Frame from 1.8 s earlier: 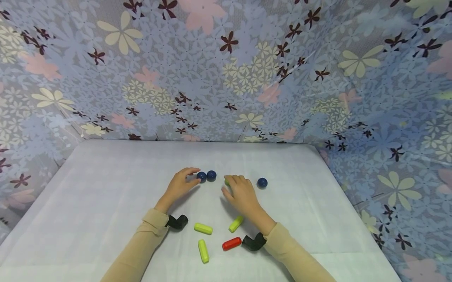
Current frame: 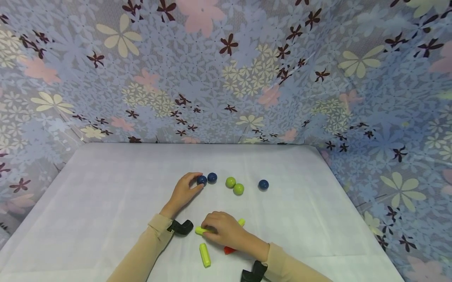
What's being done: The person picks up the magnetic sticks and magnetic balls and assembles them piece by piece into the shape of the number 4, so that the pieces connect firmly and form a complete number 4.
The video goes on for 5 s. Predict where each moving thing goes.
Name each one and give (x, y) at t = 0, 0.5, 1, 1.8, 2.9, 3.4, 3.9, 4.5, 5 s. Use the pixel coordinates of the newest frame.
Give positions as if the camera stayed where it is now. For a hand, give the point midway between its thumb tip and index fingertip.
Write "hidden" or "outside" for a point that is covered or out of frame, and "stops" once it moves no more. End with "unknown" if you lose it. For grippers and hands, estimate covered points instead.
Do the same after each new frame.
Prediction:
dark blue magnetic ball: (202, 180) (202, 181) (203, 180) (206, 185) (210, 193) (210, 195) (209, 191) stops
lime green magnetic stick: (202, 231) (205, 232) (206, 230) (214, 211) (224, 197) (224, 196) (222, 190) stops
left hand: (209, 179) (210, 179) (210, 179) (213, 184) (217, 193) (218, 195) (216, 190) stops
right hand: (208, 230) (209, 232) (209, 229) (217, 210) (228, 196) (229, 194) (236, 185) (243, 181) (244, 183)

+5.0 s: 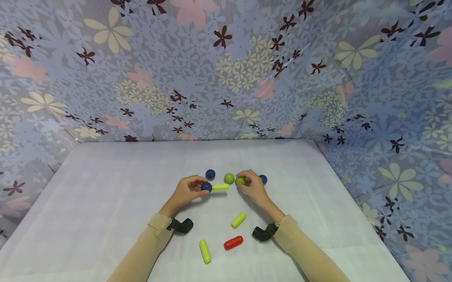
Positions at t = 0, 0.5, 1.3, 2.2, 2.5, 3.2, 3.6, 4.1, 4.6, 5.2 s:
dark blue magnetic ball: (206, 187) (206, 187) (206, 186) (205, 185) (204, 185) (204, 183) (203, 180) (201, 179) (202, 182) (206, 185)
lime green magnetic stick: (220, 187) (220, 187) (220, 186) (219, 184) (219, 184) (218, 184) (216, 185) (210, 188) (208, 193) (207, 196)
green magnetic ball: (240, 182) (241, 181) (240, 179) (236, 181) (233, 182) (232, 185) (229, 188) (222, 196) (215, 204) (210, 210)
left hand: (214, 186) (214, 186) (214, 185) (213, 184) (213, 184) (212, 181) (210, 179) (209, 177) (210, 178) (212, 182)
right hand: (243, 179) (244, 180) (242, 178) (237, 180) (237, 181) (234, 183) (232, 186) (223, 195) (217, 202) (213, 207)

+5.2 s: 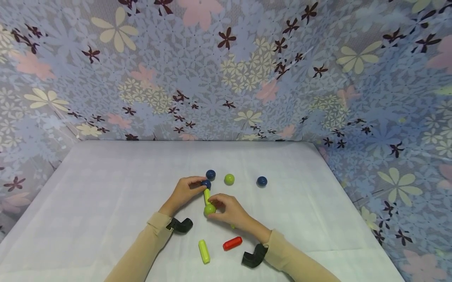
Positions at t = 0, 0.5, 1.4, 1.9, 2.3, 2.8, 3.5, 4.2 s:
lime green magnetic stick: (233, 226) (233, 226) (233, 226) (233, 226) (237, 220) (239, 221) (229, 209) (220, 210)
right hand: (213, 208) (213, 209) (230, 203) (240, 210) (243, 215) (244, 218) (235, 208) (226, 208)

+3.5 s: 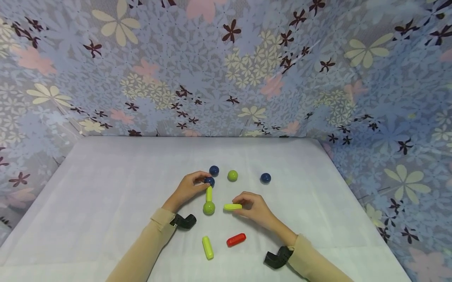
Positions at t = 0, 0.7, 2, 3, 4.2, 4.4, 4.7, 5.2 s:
lime green magnetic stick: (233, 207) (224, 207) stops
green magnetic ball: (232, 175) (232, 175) (232, 175) (232, 175) (233, 177) (233, 178) (233, 184) (237, 196)
right hand: (239, 206) (229, 205) (231, 208) (241, 178) (238, 177) (238, 178) (237, 182) (240, 195)

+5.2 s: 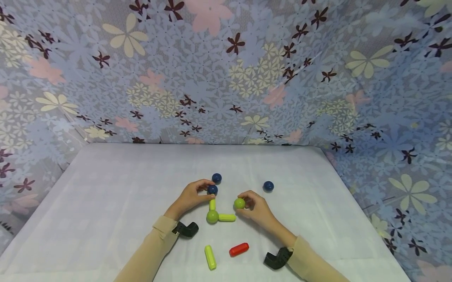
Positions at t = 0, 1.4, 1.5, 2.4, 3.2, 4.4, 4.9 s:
green magnetic ball: (239, 204) (242, 215) stops
right hand: (242, 203) (239, 217) (239, 217) (237, 215) (240, 212) (244, 245) (246, 252)

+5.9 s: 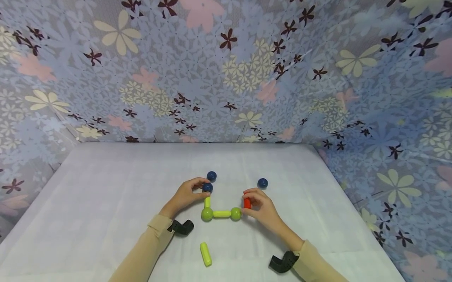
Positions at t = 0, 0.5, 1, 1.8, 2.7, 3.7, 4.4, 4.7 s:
red magnetic stick: (247, 203) (242, 196) (238, 196) (236, 198) stops
dark blue magnetic ball: (263, 183) (263, 183) (263, 183) (263, 183) (263, 183) (260, 184) (256, 182) (251, 182)
right hand: (247, 203) (243, 195) (239, 195) (237, 197) (242, 190) (262, 182) (259, 180) (254, 181)

